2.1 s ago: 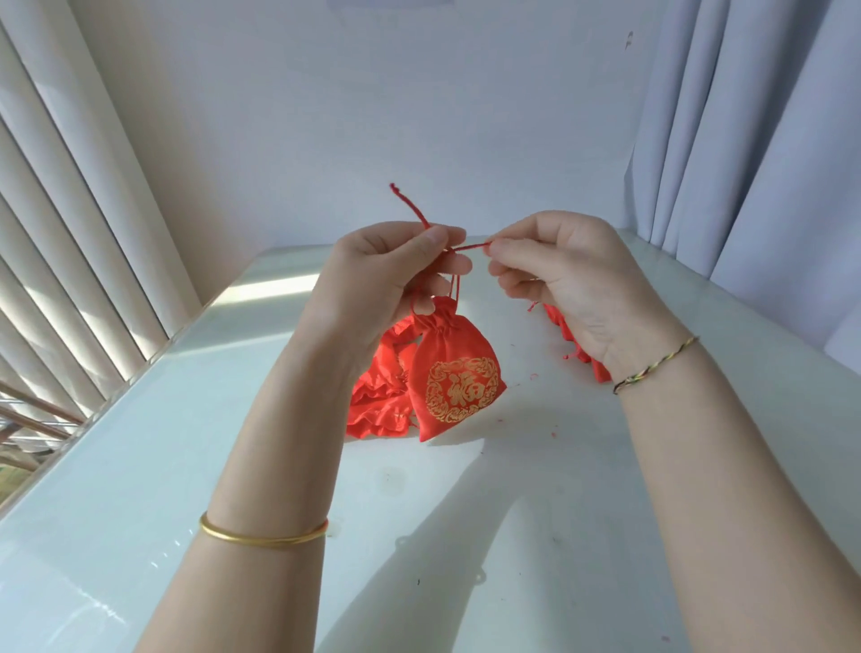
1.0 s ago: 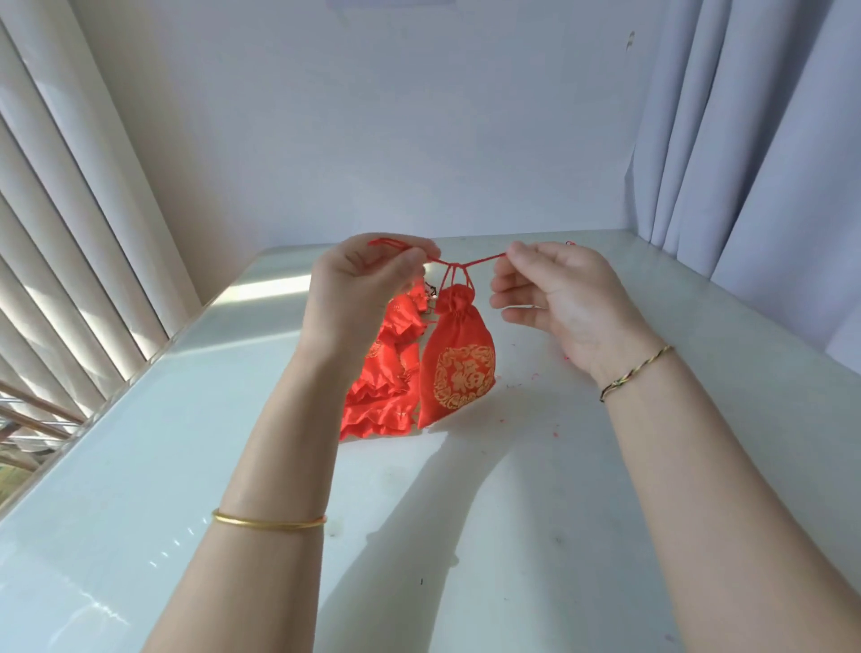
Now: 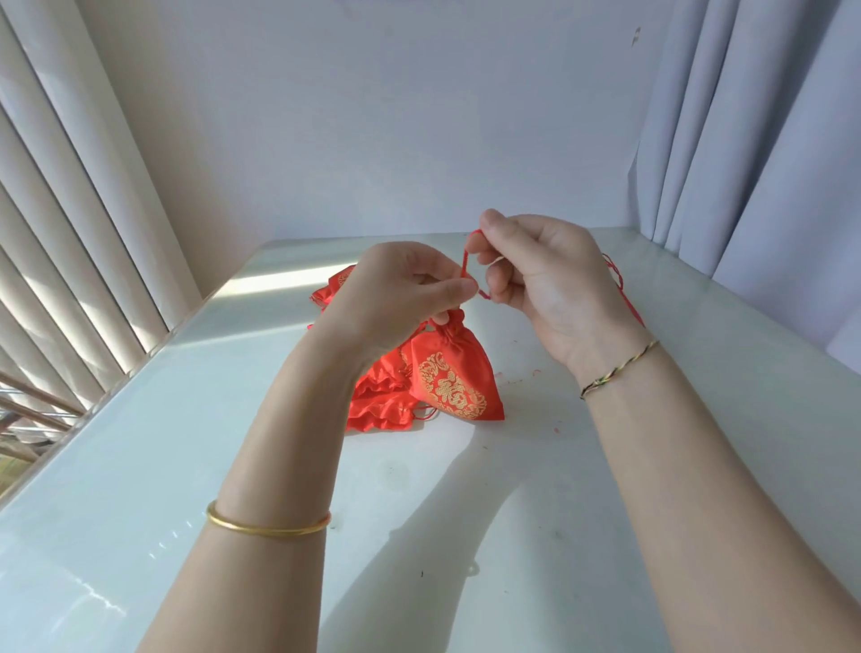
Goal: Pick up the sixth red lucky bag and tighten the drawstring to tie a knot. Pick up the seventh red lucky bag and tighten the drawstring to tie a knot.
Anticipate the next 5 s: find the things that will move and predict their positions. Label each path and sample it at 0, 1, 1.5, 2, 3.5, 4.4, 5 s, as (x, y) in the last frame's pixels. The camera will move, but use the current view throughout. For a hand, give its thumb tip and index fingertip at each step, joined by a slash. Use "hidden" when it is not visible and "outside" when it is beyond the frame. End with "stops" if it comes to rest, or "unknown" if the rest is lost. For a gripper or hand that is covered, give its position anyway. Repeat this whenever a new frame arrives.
red lucky bag with gold emblem: (455, 372) (440, 360) (443, 357) (445, 359) (561, 371) (652, 315) (611, 306)
left hand: (473, 287)/(469, 291) (423, 266)/(434, 271) (420, 269)/(422, 236) (431, 268)/(449, 268) (517, 269)/(521, 280) (598, 359)/(563, 332) (425, 307)/(446, 308)
right hand: (483, 207)/(470, 240) (431, 282)/(426, 282) (453, 283)/(451, 287) (458, 276)/(474, 285) (512, 377)/(540, 338) (625, 352)/(639, 324) (501, 318)/(492, 288)

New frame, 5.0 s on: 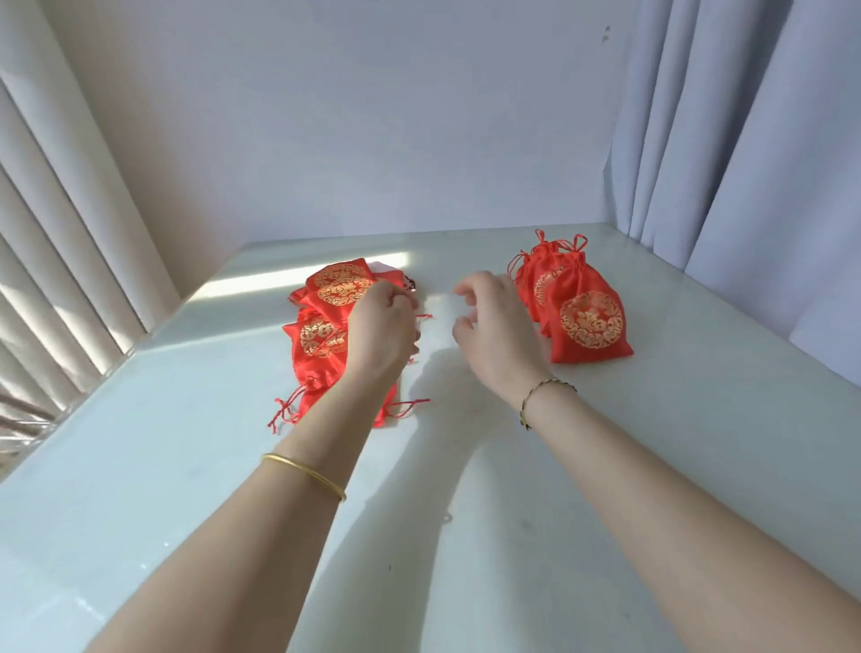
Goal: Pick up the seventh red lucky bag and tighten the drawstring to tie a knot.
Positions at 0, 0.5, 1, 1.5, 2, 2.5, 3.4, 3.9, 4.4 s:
red lucky bag with gold emblem: (340, 287) (345, 295) (394, 290) (418, 384) (407, 379) (406, 340) (426, 422) (442, 395) (409, 388)
left hand: (392, 305)/(413, 306) (323, 336)/(317, 326) (298, 240)/(316, 251) (346, 311)/(347, 318) (307, 279)/(309, 323) (260, 267)/(254, 296) (423, 245)/(433, 265) (406, 249)/(427, 248) (412, 279)/(452, 249)
right hand: (467, 315)/(458, 285) (397, 332)/(401, 308) (433, 225)/(420, 226) (478, 322)/(470, 323) (488, 284)/(491, 311) (531, 267)/(535, 285) (446, 178)/(412, 218) (457, 243)/(437, 241) (436, 257)/(409, 257)

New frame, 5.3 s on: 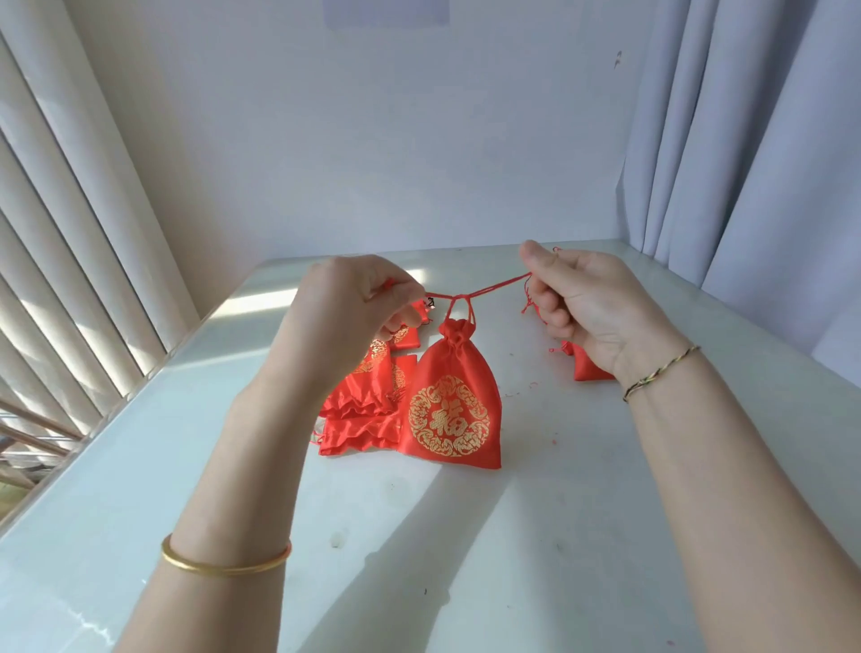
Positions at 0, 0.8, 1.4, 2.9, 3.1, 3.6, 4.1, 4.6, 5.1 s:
red lucky bag with gold emblem: (453, 401) (451, 363) (470, 416) (447, 391) (441, 392) (441, 383) (426, 378) (461, 372) (639, 362)
left hand: (415, 285)/(423, 299) (369, 231)/(404, 286) (455, 296)/(464, 314) (418, 298)/(436, 297) (421, 291)/(438, 290) (437, 296)/(436, 302) (417, 305)/(408, 315) (439, 306)/(444, 315) (609, 348)/(571, 326)
right hand: (519, 237)/(540, 281) (544, 245)/(549, 283) (489, 231)/(456, 267) (440, 300)/(457, 311) (438, 298)/(455, 308) (434, 297)/(438, 306) (482, 303)/(487, 284) (492, 304)/(484, 321) (641, 360)/(635, 356)

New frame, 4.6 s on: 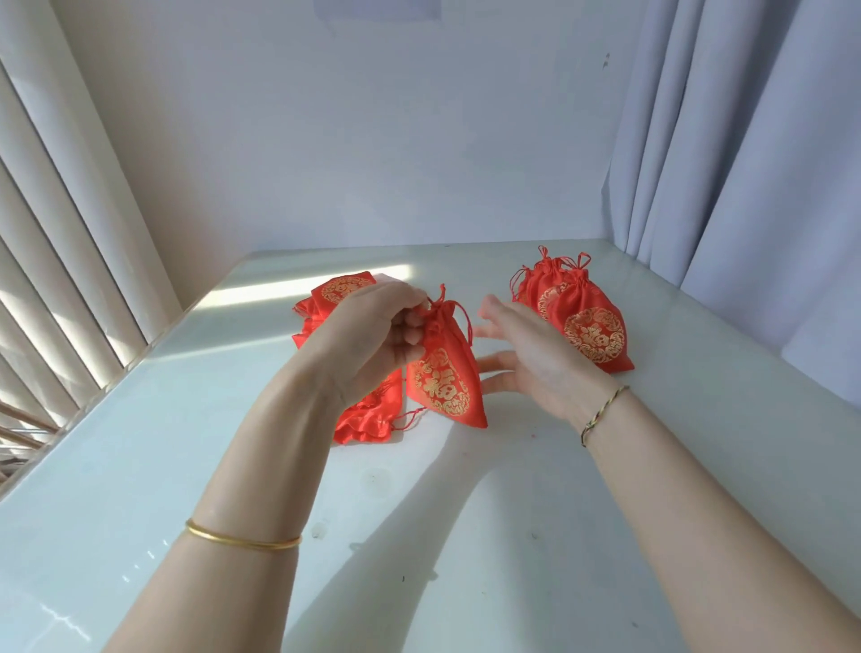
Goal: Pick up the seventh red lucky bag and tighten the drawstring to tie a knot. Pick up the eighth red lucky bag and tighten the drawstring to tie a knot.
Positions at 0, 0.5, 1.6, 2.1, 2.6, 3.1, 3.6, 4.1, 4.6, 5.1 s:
red lucky bag with gold emblem: (444, 366) (659, 364) (579, 341) stops
red lucky bag with gold emblem: (352, 383) (352, 383) (352, 383) (290, 376) (378, 357) (396, 358) (400, 356) (388, 351) (382, 348) (374, 380)
left hand: (423, 301)/(429, 310) (589, 345)/(553, 323) (306, 336)/(283, 333) (323, 383)/(325, 375) (364, 264)/(369, 285) (392, 292)/(386, 331) (372, 319)/(377, 328) (336, 297)/(345, 301) (279, 279)/(293, 311) (370, 222)/(396, 258)
right hand: (476, 301)/(468, 317) (620, 357)/(614, 353) (408, 348)/(400, 333) (377, 393)/(362, 367) (439, 292)/(431, 289) (457, 296)/(452, 295) (459, 303)/(455, 298) (482, 289)/(476, 304) (523, 273)/(511, 299) (462, 221)/(451, 255)

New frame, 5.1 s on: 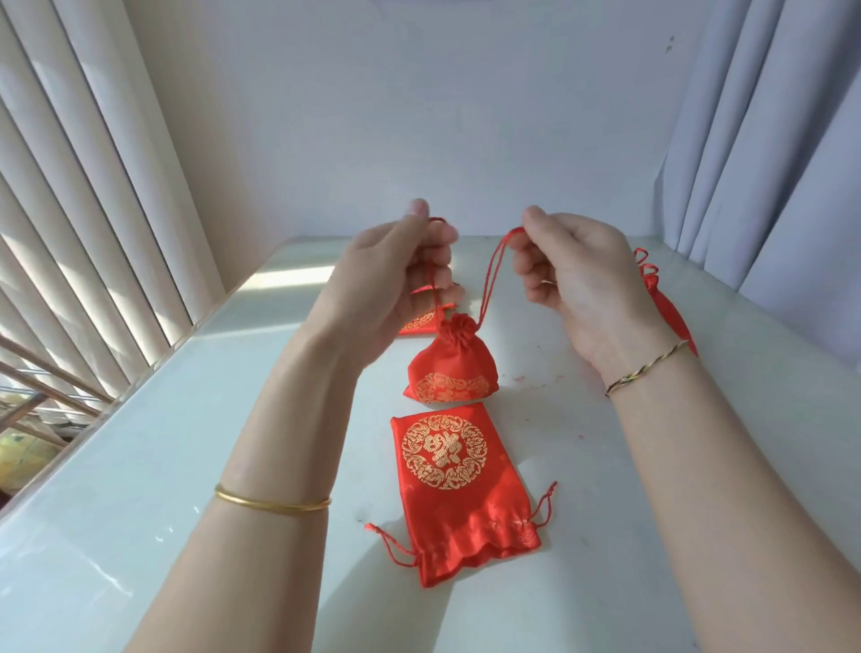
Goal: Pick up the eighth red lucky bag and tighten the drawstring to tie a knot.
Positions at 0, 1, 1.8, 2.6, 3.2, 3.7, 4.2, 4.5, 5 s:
red lucky bag with gold emblem: (452, 365) (448, 361) (446, 367) (447, 354) (457, 344) (455, 360) (458, 364) (457, 365) (453, 358)
left hand: (428, 206)/(454, 243) (457, 265)/(466, 257) (452, 256)/(476, 252) (416, 240)/(423, 284) (379, 253)/(381, 294) (435, 218)/(458, 259) (460, 266)/(466, 287) (450, 260)/(459, 281) (442, 252)/(455, 260)
right hand: (523, 208)/(511, 243) (475, 275)/(483, 295) (475, 276)/(462, 287) (542, 230)/(534, 273) (553, 263)/(546, 285) (525, 212)/(512, 246) (480, 277)/(458, 249) (458, 282)/(451, 273) (473, 288)/(465, 277)

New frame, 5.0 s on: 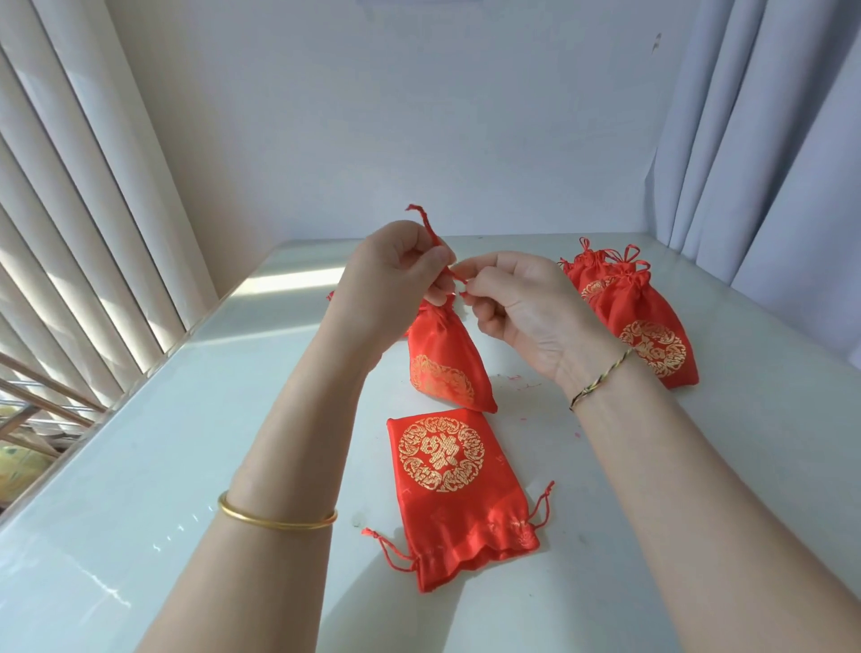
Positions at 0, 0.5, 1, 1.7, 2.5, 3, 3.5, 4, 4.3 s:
red lucky bag with gold emblem: (447, 359) (452, 363) (445, 365) (461, 357) (455, 356) (468, 349) (677, 367) (683, 362) (683, 362)
left hand: (433, 253)/(446, 261) (433, 260)/(446, 269) (423, 258)/(432, 271) (437, 284)/(439, 266) (419, 288)/(424, 291) (457, 279)/(459, 284) (636, 376)/(608, 348) (574, 355)/(567, 336) (482, 470)/(460, 447)
right hand: (465, 289)/(457, 278) (465, 276)/(459, 268) (420, 293)/(431, 282) (459, 291)/(476, 297) (505, 282)/(513, 268) (515, 277)/(507, 311) (692, 361)/(702, 369) (722, 338)/(725, 321) (499, 408)/(502, 411)

